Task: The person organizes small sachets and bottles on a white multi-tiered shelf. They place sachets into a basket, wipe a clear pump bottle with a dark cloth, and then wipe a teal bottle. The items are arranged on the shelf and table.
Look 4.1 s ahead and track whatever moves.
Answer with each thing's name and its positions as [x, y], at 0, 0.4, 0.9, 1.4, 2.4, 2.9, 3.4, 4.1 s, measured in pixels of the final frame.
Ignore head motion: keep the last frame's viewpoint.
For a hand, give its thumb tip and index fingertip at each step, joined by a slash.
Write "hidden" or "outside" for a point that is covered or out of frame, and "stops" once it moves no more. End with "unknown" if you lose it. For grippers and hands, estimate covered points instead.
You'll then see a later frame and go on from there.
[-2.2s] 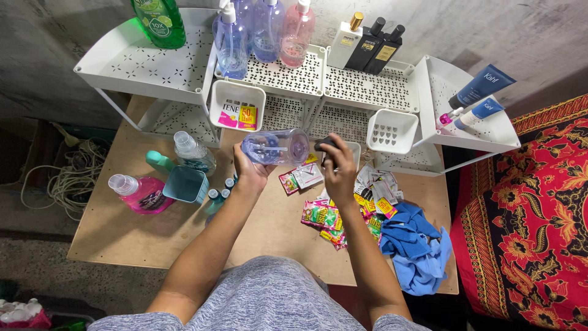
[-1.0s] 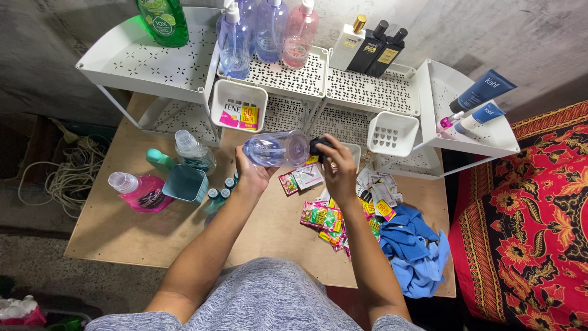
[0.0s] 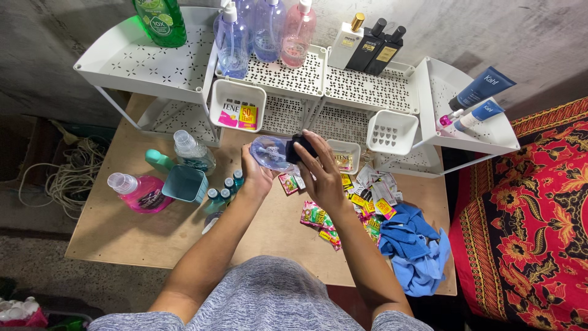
small black cloth: [299, 149] [329, 137] [321, 147] [304, 149] [322, 141] [316, 154] [302, 157] [304, 150]
right hand: [301, 165]/[298, 147] [328, 146]/[328, 128] [319, 158]/[316, 141] [309, 158]/[303, 141] [325, 146]/[329, 130] [314, 158]/[314, 142] [300, 171]/[301, 153] [308, 162]/[302, 147]

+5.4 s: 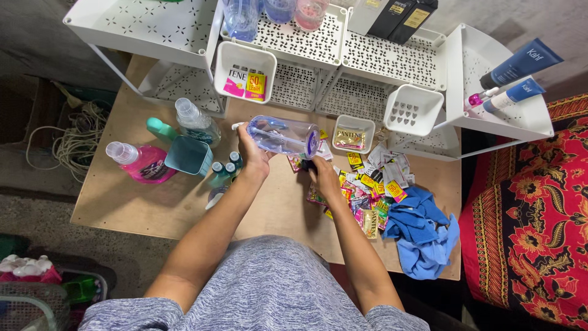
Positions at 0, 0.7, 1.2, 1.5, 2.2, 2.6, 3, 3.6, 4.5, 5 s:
clear lavender pump bottle: [280, 136] [305, 103] [306, 8] [287, 3] [282, 14] [279, 5] [281, 1] [282, 14] stops
small teal bottle: hidden hidden [251, 140] [251, 140] [251, 140] [251, 140] [251, 140] [268, 141] [292, 144] [287, 152]
left hand: [244, 122]/[263, 122] [291, 72]/[297, 64] [276, 1]/outside [274, 6]/outside [264, 11]/[256, 5] [263, 16]/[259, 9] [267, 13]/[259, 3] [254, 112]/[238, 90] [287, 156]/[282, 142] [284, 161]/[284, 155]
right hand: [311, 171]/[312, 157] [309, 118]/[316, 83] [291, 26]/outside [278, 18]/outside [300, 31]/[301, 23] [293, 26]/[293, 11] [289, 24]/[292, 6] [261, 139]/[263, 123] [303, 140]/[303, 136] [308, 172]/[311, 158]

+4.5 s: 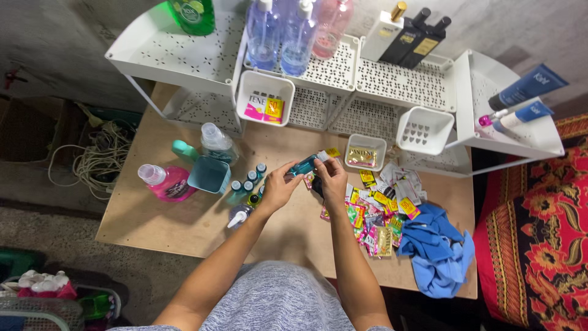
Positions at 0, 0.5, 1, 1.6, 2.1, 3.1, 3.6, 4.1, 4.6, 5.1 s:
small black cloth: [317, 185] [321, 184] [313, 172] [316, 169] [369, 159] [333, 173] [360, 155] [377, 147] [361, 153] [327, 171]
small teal bottle: [308, 165] [301, 172] [310, 181] [325, 165] [321, 162] [318, 180] [325, 165] [331, 162] [331, 164] [335, 161]
left hand: [302, 176]/[297, 162] [298, 180]/[298, 175] [302, 174]/[310, 178] [305, 164]/[313, 171] [309, 164]/[313, 162] [314, 169]/[322, 168] [313, 165]/[320, 164] [316, 165]/[322, 160] [312, 164]/[321, 172] [312, 161]/[321, 171]
right hand: [318, 161]/[318, 157] [321, 191]/[324, 177] [322, 188]/[315, 175] [327, 188]/[320, 172] [360, 166]/[371, 160] [331, 186]/[328, 172] [356, 167]/[358, 153] [375, 152]/[381, 137] [355, 164]/[356, 149] [330, 185]/[323, 172]

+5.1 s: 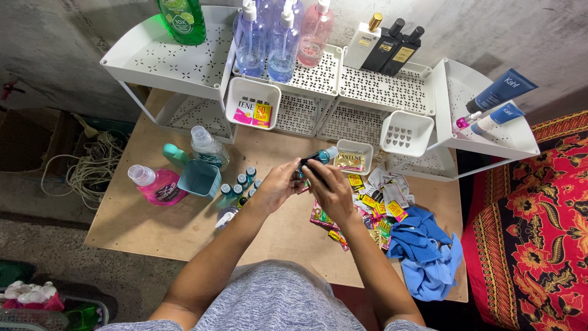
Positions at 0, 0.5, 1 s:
small black cloth: [310, 168] [338, 150] [355, 146]
right hand: [313, 181]/[305, 169] [338, 166]/[339, 147] [354, 152]/[357, 136]

